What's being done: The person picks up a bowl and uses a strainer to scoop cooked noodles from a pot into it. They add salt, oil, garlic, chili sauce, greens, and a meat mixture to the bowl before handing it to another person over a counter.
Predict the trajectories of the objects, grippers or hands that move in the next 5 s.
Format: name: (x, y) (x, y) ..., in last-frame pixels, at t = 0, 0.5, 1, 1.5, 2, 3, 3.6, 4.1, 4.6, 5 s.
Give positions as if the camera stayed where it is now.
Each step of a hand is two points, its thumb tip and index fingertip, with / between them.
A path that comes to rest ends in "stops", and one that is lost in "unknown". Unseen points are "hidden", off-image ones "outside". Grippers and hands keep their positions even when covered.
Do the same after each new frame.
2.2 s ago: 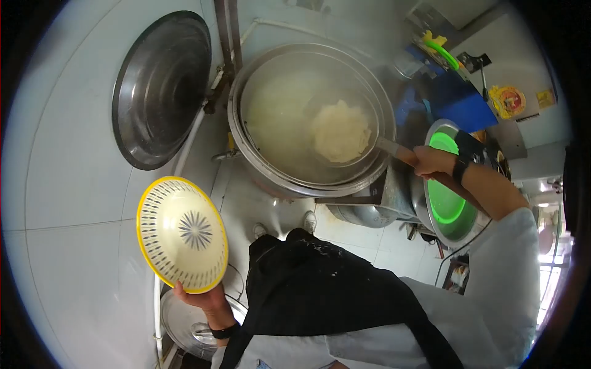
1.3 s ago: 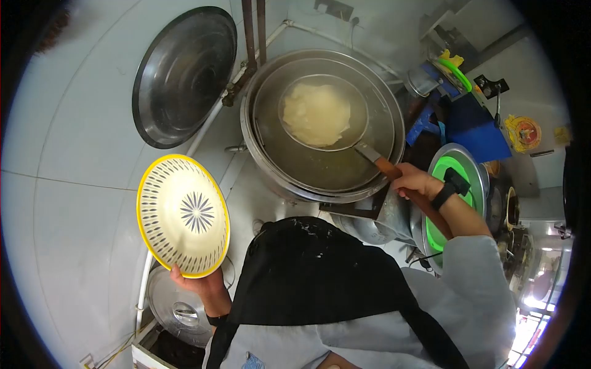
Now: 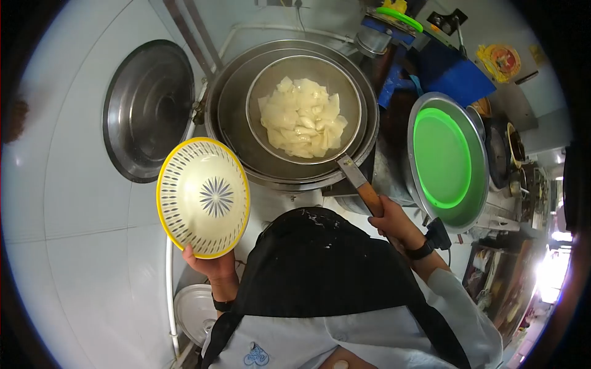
yellow-rimmed patterned bowl: (203, 197) (204, 200) (204, 201) (200, 203) (197, 205) (204, 201) (212, 117) (230, 110) (257, 136) (284, 102)
mesh strainer with wooden handle: (304, 110) (304, 104) (303, 103) (303, 103) (300, 83) (307, 102) (316, 97) (318, 96) (311, 67) (308, 36)
batch of flat noodle pieces: (302, 117) (303, 111) (301, 112) (301, 110) (294, 91) (308, 111) (316, 99) (318, 102) (313, 73) (294, 74)
right hand: (371, 220)/(375, 207) (367, 218)/(374, 208) (367, 220)/(374, 210) (366, 217)/(373, 206) (385, 213)/(381, 200) (386, 212)/(388, 204) (387, 209)/(391, 201) (384, 212)/(391, 205) (386, 206)/(395, 197) (398, 196)/(409, 180)

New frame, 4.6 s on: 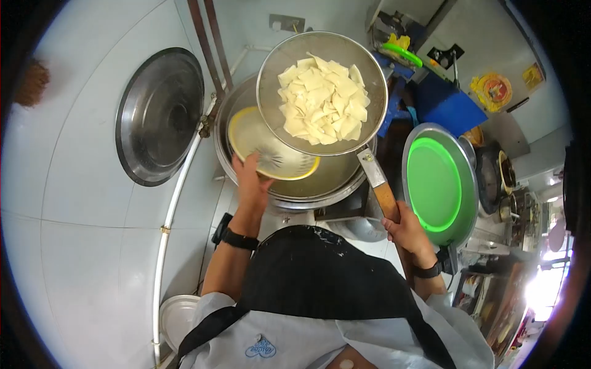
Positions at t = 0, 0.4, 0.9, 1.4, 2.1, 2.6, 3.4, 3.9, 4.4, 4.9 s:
yellow-rimmed patterned bowl: (270, 149) (297, 122) (294, 117) (288, 119) (223, 188) (190, 239) stops
mesh strainer with wooden handle: (322, 94) (324, 66) (311, 39) (302, 42) (306, 80) (305, 131) (307, 165) (281, 152) (284, 130) (266, 148)
batch of flat noodle pieces: (323, 100) (308, 98) (297, 117) (288, 123) (220, 188) (187, 238) stops
left hand: (257, 153)/(249, 146) (278, 131)/(276, 124) (269, 138)/(277, 122) (262, 141)/(271, 124) (194, 223)/(201, 197) (173, 282)/(176, 257) unknown
right hand: (382, 220)/(390, 213) (393, 209)/(403, 195) (411, 207)/(424, 190) (426, 206)/(440, 192) (408, 129)/(407, 117) (354, 101)/(348, 92) (364, 164)/(365, 167) (323, 159)/(322, 166) (323, 172)/(326, 174) (331, 204)/(331, 202)

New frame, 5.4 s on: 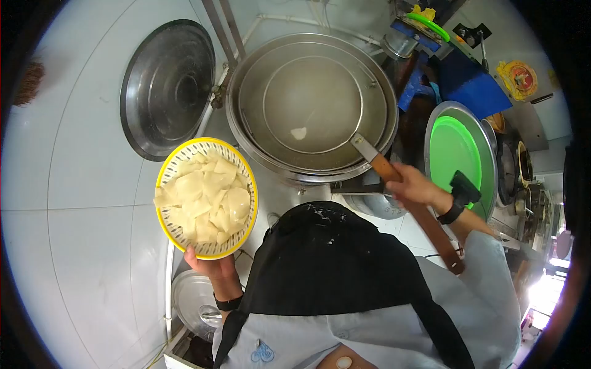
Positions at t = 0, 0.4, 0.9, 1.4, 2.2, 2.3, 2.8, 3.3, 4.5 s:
yellow-rimmed patterned bowl: (207, 198) (206, 201) (229, 152) (223, 167) (197, 194) (197, 195) (197, 195) (197, 195) (471, 311)
mesh strainer with wooden handle: (312, 105) (303, 114) (273, 27) (314, 33) (303, 139) (293, 128) (324, 127) (298, 91) (455, 175)
batch of flat noodle pieces: (204, 197) (204, 202) (227, 155) (220, 171) (194, 194) (195, 194) (196, 193) (194, 194) (472, 310)
left hand: (188, 246)/(191, 215) (184, 248)/(188, 213) (201, 192)/(213, 159) (191, 209)/(204, 178) (170, 246)/(177, 217) (171, 246)/(177, 217) (169, 246)/(176, 216) (167, 245)/(177, 213) (467, 315)/(468, 302)
right hand: (389, 188)/(386, 176) (389, 217)/(388, 204) (433, 225)/(450, 195) (430, 136)/(431, 110) (346, 137)/(352, 146) (338, 136)/(342, 145) (354, 138)/(358, 148) (351, 145)/(348, 146) (496, 314)/(496, 309)

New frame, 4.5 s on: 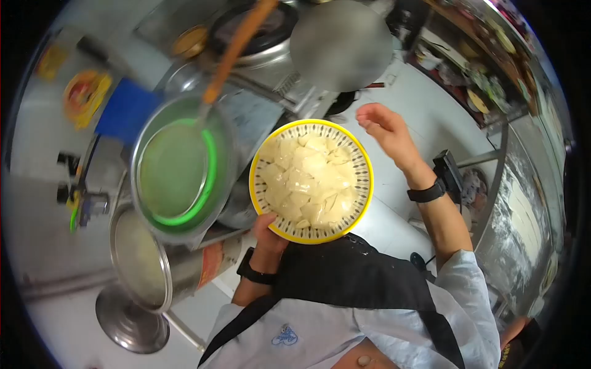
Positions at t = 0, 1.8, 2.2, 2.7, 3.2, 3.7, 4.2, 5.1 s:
yellow-rimmed patterned bowl: (311, 181) hidden outside stops
batch of flat noodle pieces: (309, 181) hidden outside stops

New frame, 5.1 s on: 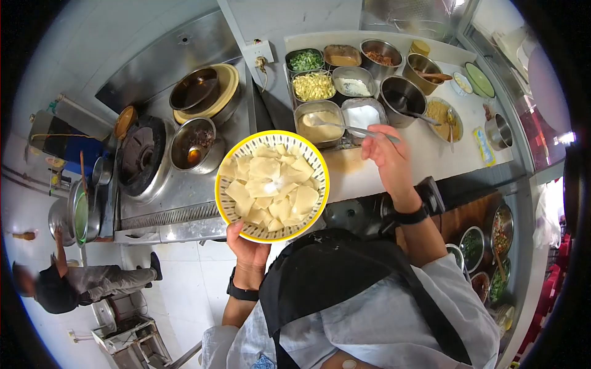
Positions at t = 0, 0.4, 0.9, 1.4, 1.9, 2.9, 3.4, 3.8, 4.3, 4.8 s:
yellow-rimmed patterned bowl: (272, 186) (281, 179) (279, 180) (282, 178) (289, 178) (286, 178) (284, 178) (285, 179) (279, 179) (277, 181)
batch of flat noodle pieces: (271, 187) (279, 180) (277, 180) (280, 180) (287, 179) (285, 180) (282, 181) (283, 179) (277, 180) (276, 182)
small metal seasoning spoon: (349, 128) (370, 90) (377, 88) (363, 133) (345, 135) stops
short metal sauce ladle: (416, 114) (416, 114) (416, 114) (416, 114) (416, 114) (365, 130) (353, 131) (408, 111) (419, 112) (429, 114)
left hand: (241, 222)/(250, 196) (244, 214)/(254, 189) (245, 215)/(252, 190) (244, 211)/(256, 186) (242, 207)/(258, 181) (246, 203)/(264, 177) (244, 203)/(262, 178) (239, 207)/(257, 180) (238, 218)/(253, 190) (239, 220)/(253, 195)
right hand: (378, 135)/(369, 128) (374, 95)/(371, 90) (387, 97)/(382, 93) (380, 150)/(376, 138) (415, 120)/(418, 118) (422, 155)/(411, 142) (419, 167)/(409, 153) (437, 121)/(432, 115) (322, 83)/(318, 73) (317, 65)/(316, 59)

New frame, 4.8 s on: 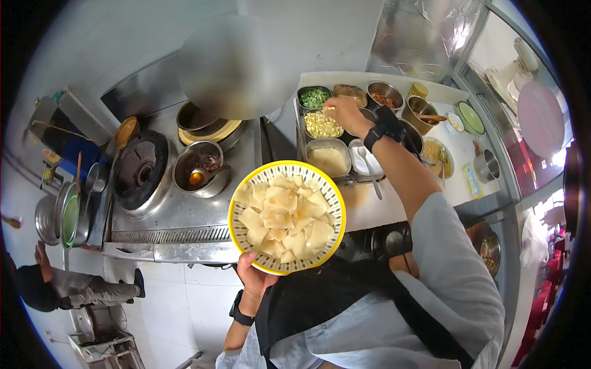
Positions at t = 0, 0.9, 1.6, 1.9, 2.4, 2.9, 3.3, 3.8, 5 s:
yellow-rimmed patterned bowl: (287, 218) (322, 255) (419, 332) (426, 337) (426, 333) (422, 331) (419, 330) (425, 330) (469, 335)
batch of flat noodle pieces: (285, 219) (320, 253) (416, 333) (426, 336) (425, 333) (421, 331) (418, 329) (423, 330) (468, 334)
pinch of chopped garlic: (329, 110) (318, 251) (413, 333) (425, 335) (423, 332) (420, 330) (417, 328) (424, 328) hidden
metal chili sauce ladle: hidden (458, 353) (462, 347) (460, 347) (458, 343) (453, 341) (450, 340) (447, 343) (483, 349)
left hand: (251, 252)/(262, 229) (265, 243)/(295, 237) (391, 341)/(402, 321) (403, 344)/(414, 323) (402, 341)/(412, 318) unknown
right hand: (325, 108)/(325, 102) (430, 334)/(440, 328) (450, 368)/(455, 366) (447, 366)/(448, 363) (445, 364)/(448, 358) (442, 362)/(444, 357) (442, 361)/(440, 356) (441, 361)/(440, 355) outside

